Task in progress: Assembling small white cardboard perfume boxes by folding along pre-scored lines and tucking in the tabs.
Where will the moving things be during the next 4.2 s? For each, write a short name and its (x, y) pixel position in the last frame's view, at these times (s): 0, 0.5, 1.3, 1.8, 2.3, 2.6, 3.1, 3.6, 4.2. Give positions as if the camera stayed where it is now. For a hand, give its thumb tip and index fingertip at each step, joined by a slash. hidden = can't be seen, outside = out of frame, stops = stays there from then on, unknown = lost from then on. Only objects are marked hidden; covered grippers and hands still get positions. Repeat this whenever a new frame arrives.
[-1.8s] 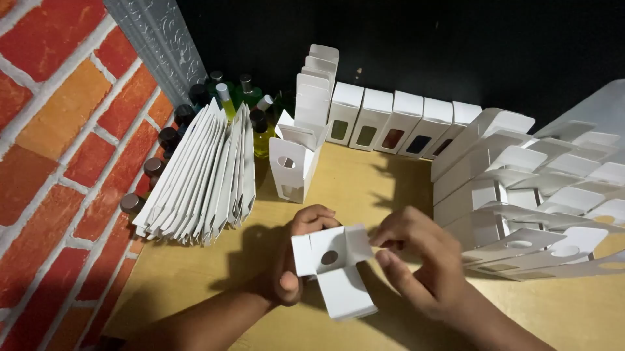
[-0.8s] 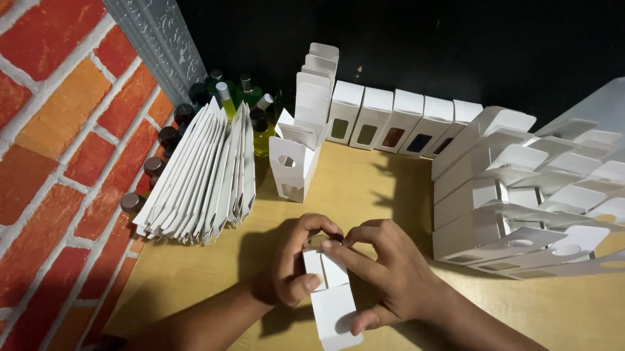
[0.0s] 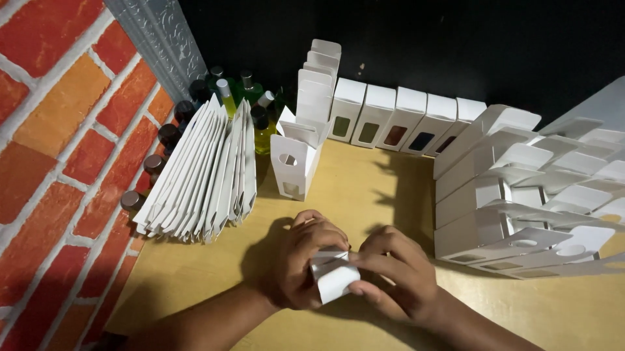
white perfume box with window: (334, 276) (337, 282) (339, 282) (338, 281) (339, 281) (339, 281) (341, 276) (343, 271) (346, 249)
left hand: (335, 281)/(342, 249) (323, 296)/(348, 258) (343, 312)/(349, 257) (343, 312)/(348, 256) (347, 314)/(347, 255) (349, 319)/(352, 259) (348, 317)/(349, 254) (345, 303)/(344, 245) (354, 276)/(345, 229)
right hand: (357, 286)/(353, 260) (353, 295)/(346, 262) (348, 307)/(348, 273) (356, 287)/(348, 268) (357, 283)/(353, 273) (348, 306)/(347, 282) (349, 299)/(345, 279) (347, 275)/(347, 255) (349, 278)/(350, 241)

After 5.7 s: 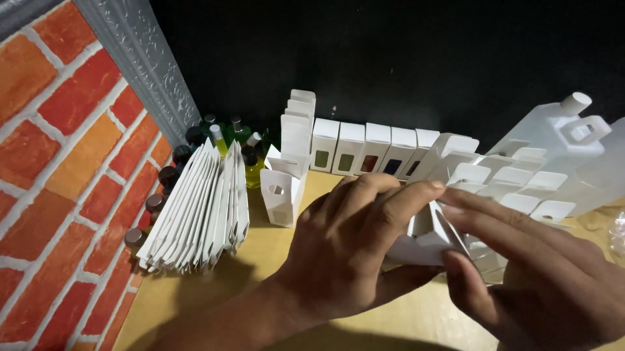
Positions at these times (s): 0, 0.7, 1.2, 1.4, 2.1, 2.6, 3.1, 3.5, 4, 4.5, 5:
white perfume box with window: (425, 237) (418, 223) (409, 214) (401, 212) (398, 216) (408, 213) (420, 206) (416, 200) (416, 196) (412, 189) (376, 195)
left hand: (446, 263)/(431, 184) (441, 245)/(426, 184) (434, 245)/(409, 176) (427, 241)/(399, 169) (425, 251)/(404, 178) (429, 251)/(402, 184) (412, 241)/(412, 202) (405, 228)/(401, 199) (406, 230)/(403, 196) (403, 223)/(407, 188) (361, 186)/(378, 136)
right hand: (441, 251)/(453, 210) (431, 248)/(443, 217) (420, 233)/(409, 213) (424, 260)/(435, 205) (425, 254)/(423, 233) (407, 253)/(430, 214) (450, 239)/(452, 211) (437, 226)/(449, 213) (430, 233)/(464, 182) (423, 224)/(443, 213) (385, 225)/(392, 177)

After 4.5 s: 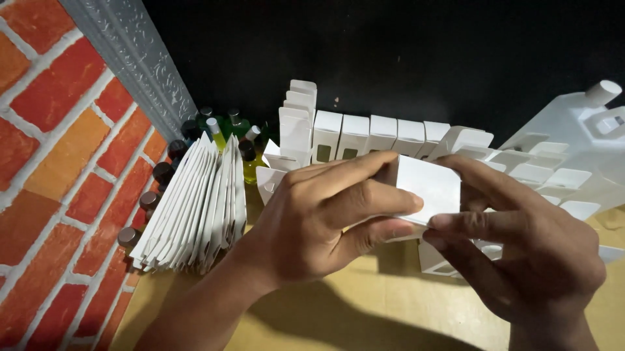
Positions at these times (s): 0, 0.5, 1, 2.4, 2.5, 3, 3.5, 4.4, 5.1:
white perfume box with window: (418, 195) (379, 199) (336, 188) (329, 168) (330, 167) (316, 156) stops
left hand: (407, 233)/(412, 196) (356, 203)/(379, 138) (384, 180)/(380, 154) (378, 168)/(367, 143) (380, 168)/(367, 146) (378, 166)/(368, 145) (421, 224)/(413, 189) (370, 277)/(370, 284) (370, 305)/(369, 317)
right hand: (430, 234)/(452, 221) (388, 232)/(395, 181) (330, 202)/(330, 162) (315, 195)/(310, 195) (314, 197)/(311, 199) (322, 192)/(317, 190) (317, 217)/(319, 217) (260, 248)/(248, 234) (268, 219)/(241, 219)

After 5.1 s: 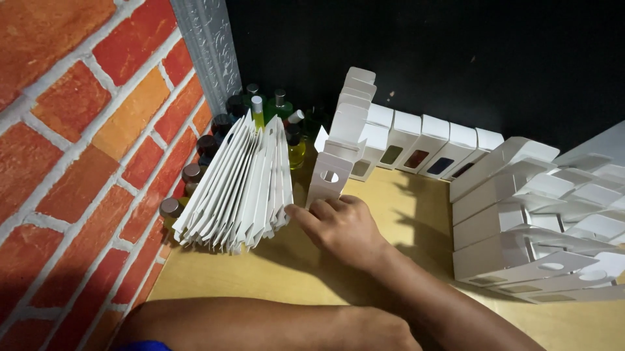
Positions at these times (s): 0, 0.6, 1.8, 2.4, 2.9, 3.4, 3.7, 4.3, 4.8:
white cardboard box blank: hidden hidden hidden hidden (279, 186) (278, 181) (277, 193) (274, 206) (276, 204)
stack of flat white box blanks: (239, 188) (238, 187) (240, 186) (241, 186) (229, 187) (226, 180) (226, 180) stops
left hand: (378, 304)/(375, 315) (396, 342)/outside (361, 313)/(360, 326) unknown
right hand: (312, 208)/(287, 204) (314, 239)/(310, 224) (294, 222)/(294, 223) (277, 232)/(291, 215) (256, 242)/(262, 190) (267, 239)/(273, 199) (275, 242)/(271, 204) (273, 253)/(267, 218) (279, 251)/(280, 235)

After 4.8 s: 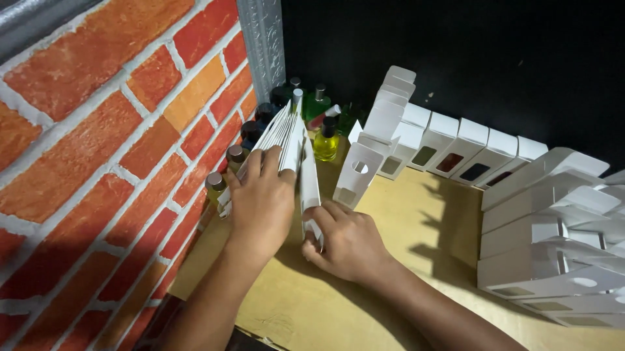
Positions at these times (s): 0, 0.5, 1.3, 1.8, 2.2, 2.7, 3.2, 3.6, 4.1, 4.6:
white cardboard box blank: (311, 191) (310, 193) (361, 249) (469, 301) (551, 268) outside (600, 227) (623, 228) (620, 230) (618, 246)
stack of flat white box blanks: (269, 160) (267, 160) (271, 161) (282, 167) stops
left hand: (287, 189)/(286, 182) (283, 186)/(289, 171) (293, 225)/(325, 176) (450, 341)/(460, 224) (516, 311)/(518, 231) (607, 300)/outside (570, 244)/(611, 151) (558, 239)/(581, 172) (570, 240)/(622, 200) (553, 232)/outside
right hand: (309, 234)/(311, 220) (309, 231)/(308, 217) (354, 278)/(358, 286) (453, 306)/(446, 313) (622, 336)/(557, 206) outside (573, 281)/(604, 187) (591, 285)/outside (571, 282)/outside (587, 309)/outside

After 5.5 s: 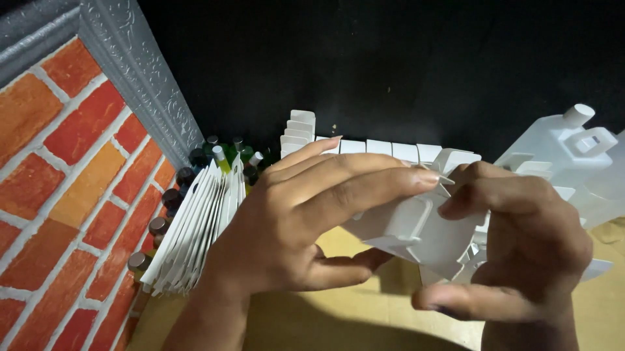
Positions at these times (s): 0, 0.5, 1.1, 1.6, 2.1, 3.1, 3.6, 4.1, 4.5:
white cardboard box blank: (415, 224) (429, 210) (407, 230) (404, 226) (408, 234) (401, 228) (401, 227) (395, 234) (391, 221)
left hand: (398, 257)/(419, 177) (433, 271)/(419, 149) (409, 253)/(422, 153) (404, 274)/(412, 165) (412, 250)/(435, 227) (403, 258)/(409, 196) (401, 277)/(402, 213) (406, 334)/(389, 204) (405, 264)/(386, 151)
right hand: (424, 305)/(466, 208) (437, 269)/(506, 222) (487, 278)/(421, 279) (469, 253)/(452, 206) (467, 254)/(462, 208) (488, 285)/(460, 201) (514, 307)/(441, 182) (469, 260)/(433, 186) (452, 230)/(417, 228)

